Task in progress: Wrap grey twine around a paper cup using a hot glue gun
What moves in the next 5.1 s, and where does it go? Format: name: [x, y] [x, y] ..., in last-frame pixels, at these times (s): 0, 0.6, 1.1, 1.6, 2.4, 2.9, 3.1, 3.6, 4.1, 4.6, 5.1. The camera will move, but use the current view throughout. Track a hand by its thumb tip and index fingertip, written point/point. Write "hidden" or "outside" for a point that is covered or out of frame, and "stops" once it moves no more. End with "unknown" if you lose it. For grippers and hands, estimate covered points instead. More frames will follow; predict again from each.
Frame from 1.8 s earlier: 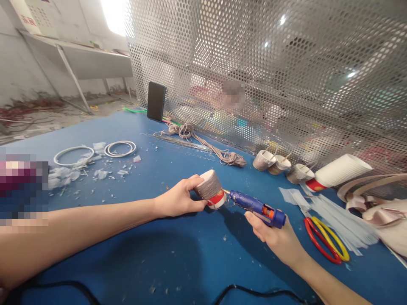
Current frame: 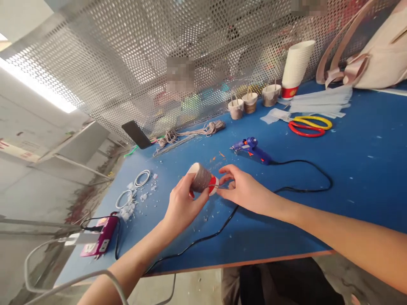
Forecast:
red and white paper cup wrapped in grey twine: [203, 179] [210, 184] [212, 186] [211, 185] [212, 185] [213, 181] [213, 177] [211, 181] [209, 178] [210, 180] [203, 175]
left hand: [206, 189]/[201, 185] [213, 189]/[211, 185] [214, 193]/[212, 188] [211, 191]/[207, 192] [208, 193]/[205, 192] [210, 191]/[210, 186] [210, 191]/[213, 178] [213, 192]/[211, 183] [212, 192]/[210, 186] [213, 191]/[208, 190] [206, 185]/[203, 181]
right hand: [215, 190]/[217, 175] [219, 183]/[217, 188] [222, 185]/[223, 188] [222, 186]/[224, 189] [222, 185]/[226, 187] [223, 183]/[226, 184] [223, 186]/[226, 187] [222, 185]/[221, 189] [221, 188]/[221, 193] [220, 190]/[220, 195] [243, 213]/[234, 202]

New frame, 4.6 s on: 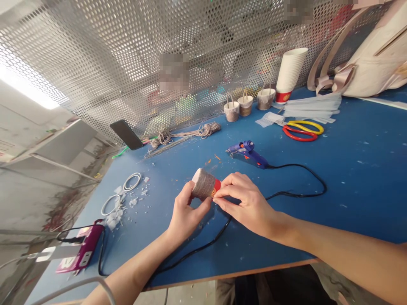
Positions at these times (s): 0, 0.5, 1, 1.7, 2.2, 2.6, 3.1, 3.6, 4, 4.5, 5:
red and white paper cup wrapped in grey twine: [205, 186] [199, 180] [203, 179] [202, 180] [203, 182] stops
blue hot glue gun: [246, 150] [246, 150] [245, 150] [245, 187] [242, 198] [241, 201] [245, 193] [248, 185] [249, 184] [249, 176] [246, 186]
left hand: [208, 197]/[204, 195] [202, 191]/[199, 187] [205, 192]/[203, 187] [205, 192]/[202, 187] [205, 194]/[202, 191] [205, 194]/[202, 191] [207, 195]/[204, 188] stops
right hand: [217, 197]/[216, 202] [242, 224]/[233, 211] [243, 160]/[242, 157] [238, 193]/[245, 194] [242, 198]/[244, 198] [243, 200]/[245, 200] [240, 197]/[249, 197] [241, 191]/[251, 194] [242, 190]/[250, 193] [243, 183]/[255, 193] [239, 194]/[250, 199]

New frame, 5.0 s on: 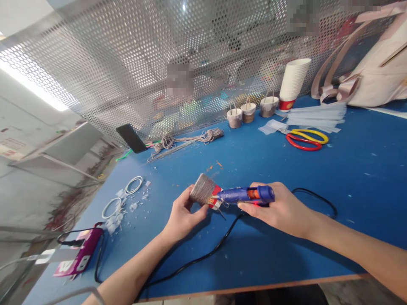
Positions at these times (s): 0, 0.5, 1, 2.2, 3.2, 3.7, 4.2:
red and white paper cup wrapped in grey twine: [206, 191] [206, 190] [200, 186] [177, 185] [185, 197] [187, 197] hidden
blue hot glue gun: [247, 196] [247, 199] [254, 153] [243, 160] stops
left hand: [208, 206]/[207, 195] [208, 203]/[206, 195] [201, 197]/[197, 191] [181, 192]/[177, 191] [192, 200]/[189, 192] [193, 195]/[190, 189] [190, 196]/[183, 184]
right hand: [241, 204]/[252, 210] [240, 208]/[251, 211] [250, 162]/[249, 165] [249, 121]/[256, 130] [122, 217]/[116, 219] [100, 238]/[120, 232] [128, 229]/[138, 225]

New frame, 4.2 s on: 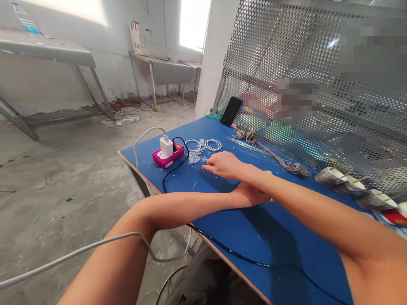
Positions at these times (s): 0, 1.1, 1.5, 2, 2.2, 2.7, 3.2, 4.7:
red and white paper cup wrapped in grey twine: hidden [278, 193] [281, 199] [281, 202] [283, 204] [283, 207] [282, 208] [282, 211]
left hand: [272, 195]/[271, 181] [276, 203]/[272, 200] [280, 210]/[275, 207] [280, 212]/[274, 209] [281, 214]/[277, 210] [283, 216]/[277, 213] [284, 217]/[275, 213] [286, 221]/[280, 216]
right hand: [207, 167]/[210, 171] [286, 215]/[290, 210] [295, 215]/[287, 219] [293, 221]/[287, 222] [297, 225]/[286, 226] [296, 218]/[297, 227] [296, 218]/[297, 227] [292, 220]/[294, 229]

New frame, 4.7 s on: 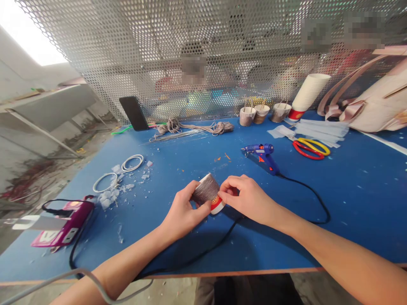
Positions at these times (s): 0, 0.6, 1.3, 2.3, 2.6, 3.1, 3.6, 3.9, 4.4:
red and white paper cup wrapped in grey twine: [208, 193] [210, 195] [213, 182] [208, 188] [209, 191] [209, 193] [209, 193] [208, 188] [210, 185]
left hand: [212, 201]/[207, 200] [206, 198]/[206, 197] [203, 189]/[205, 182] [213, 196]/[208, 193] [214, 198]/[208, 195] [211, 201]/[205, 197] [208, 200]/[204, 197] [208, 196]/[201, 196] [211, 196]/[205, 193]
right hand: [221, 193]/[224, 200] [221, 188]/[225, 195] [220, 199]/[216, 170] [224, 190]/[224, 197] [225, 189]/[226, 196] [224, 191]/[225, 198] [224, 186]/[228, 192] [218, 194]/[218, 178] [218, 201]/[216, 179]

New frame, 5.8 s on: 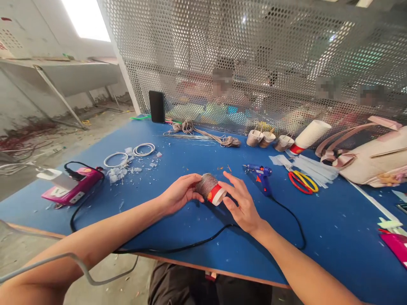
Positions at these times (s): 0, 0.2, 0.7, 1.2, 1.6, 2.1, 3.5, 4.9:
red and white paper cup wrapped in grey twine: [211, 189] [210, 193] [211, 191] [213, 184] [216, 195] [202, 190] [202, 181] [209, 185]
left hand: [203, 179]/[207, 182] [203, 180]/[206, 184] [204, 177]/[205, 183] [203, 177]/[210, 184] [206, 187]/[213, 193] [193, 167]/[198, 183] [198, 183]/[199, 184] [132, 167]/[130, 168]
right hand: [226, 197]/[217, 184] [224, 197]/[216, 186] [224, 197]/[218, 186] [226, 189]/[224, 189] [227, 182]/[227, 188] [281, 148]/[275, 168] [132, 148]/[134, 154] [135, 157]/[134, 163]

